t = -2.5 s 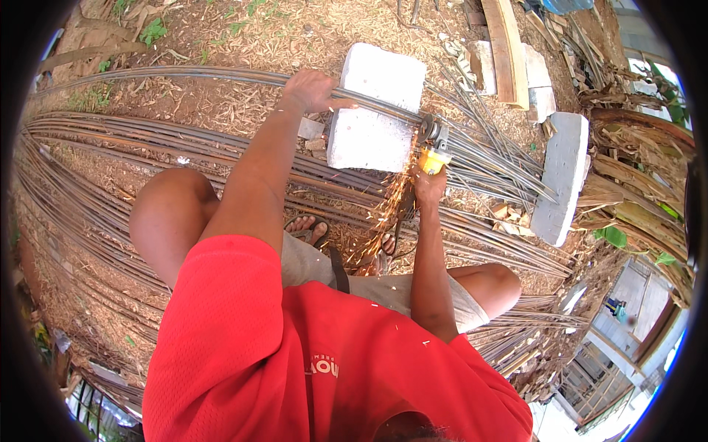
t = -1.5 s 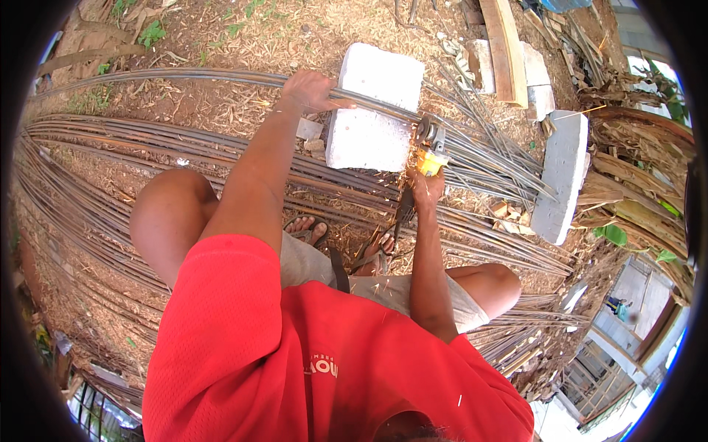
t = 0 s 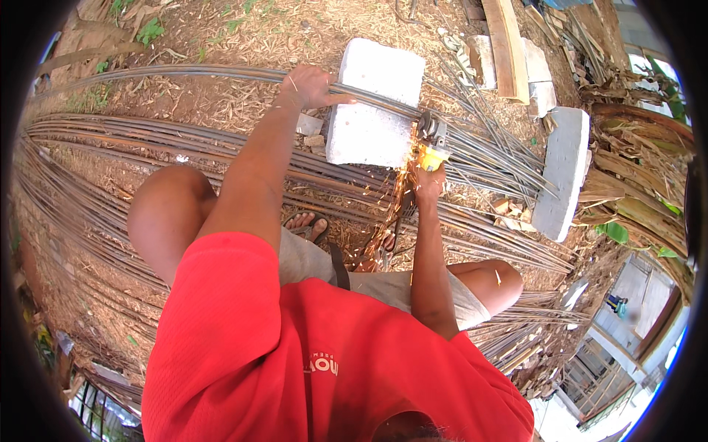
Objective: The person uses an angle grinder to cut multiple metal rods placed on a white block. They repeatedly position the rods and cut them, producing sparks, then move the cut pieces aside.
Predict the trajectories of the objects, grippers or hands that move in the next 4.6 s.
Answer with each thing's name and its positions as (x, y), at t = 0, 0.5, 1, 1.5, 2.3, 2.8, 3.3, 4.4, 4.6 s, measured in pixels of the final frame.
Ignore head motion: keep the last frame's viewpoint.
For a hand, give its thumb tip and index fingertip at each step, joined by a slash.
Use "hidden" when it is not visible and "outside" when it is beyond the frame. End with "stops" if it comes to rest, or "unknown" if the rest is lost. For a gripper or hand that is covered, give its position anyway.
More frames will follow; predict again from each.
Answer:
yellow and black angle grinder: (430, 159) (431, 158) (430, 157) (445, 158) (436, 157) (498, 189) (515, 221) (449, 172) (441, 167)
left hand: (357, 105)/(323, 92) (356, 105)/(323, 91) (357, 105)/(326, 90) (355, 104)/(326, 89) (355, 105)/(329, 86) (351, 104)/(326, 83) (349, 104)/(314, 93) (342, 70)/(314, 87) (344, 76)/(314, 92)
right hand: (411, 163)/(424, 157) (410, 161)/(425, 154) (412, 163)/(426, 155) (425, 162)/(436, 156) (417, 164)/(428, 159) (483, 183)/(486, 183) (504, 217)/(505, 216) (432, 178)/(438, 171) (425, 177)/(432, 168)

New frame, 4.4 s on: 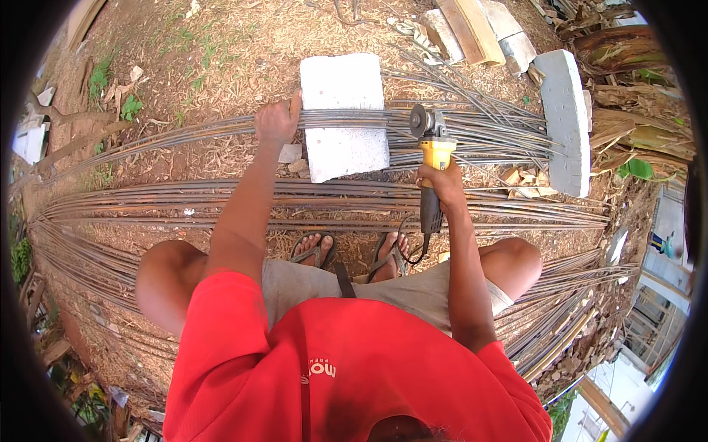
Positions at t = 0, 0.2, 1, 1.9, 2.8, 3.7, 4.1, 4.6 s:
yellow and black angle grinder: (436, 158) (428, 156) (422, 158) (423, 154) (422, 152) stops
left hand: (304, 93)/(286, 116) (307, 98)/(288, 121) (312, 99)/(288, 124) (317, 100)/(291, 125) (318, 100)/(293, 124) (321, 102)/(296, 123) (321, 103)/(302, 118) (321, 103)/(301, 118)
right hand: (420, 170)/(426, 160) (414, 170)/(420, 159) (408, 170)/(414, 159) (409, 167)/(417, 156) (406, 165)/(417, 154) stops

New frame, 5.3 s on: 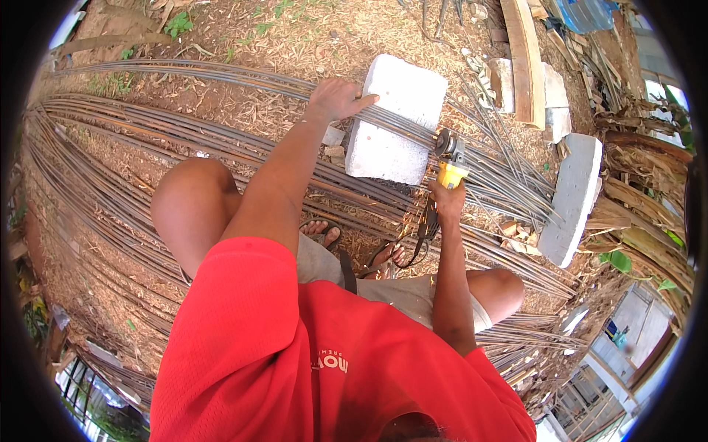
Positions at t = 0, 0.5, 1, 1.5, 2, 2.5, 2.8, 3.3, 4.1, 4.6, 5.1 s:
yellow and black angle grinder: (448, 176) (448, 176) (449, 176) (449, 176) (450, 175) (450, 175) (450, 175) (450, 175) (451, 175) (451, 175) (505, 197)
right hand: (431, 181)/(442, 176) (431, 180)/(442, 176) (431, 180)/(443, 176) (430, 180)/(441, 176) (431, 182)/(445, 175) (432, 179)/(443, 175) (433, 177)/(444, 174) (433, 179)/(444, 173) (433, 180)/(442, 174) (435, 181)/(446, 175) (491, 191)/(496, 188)

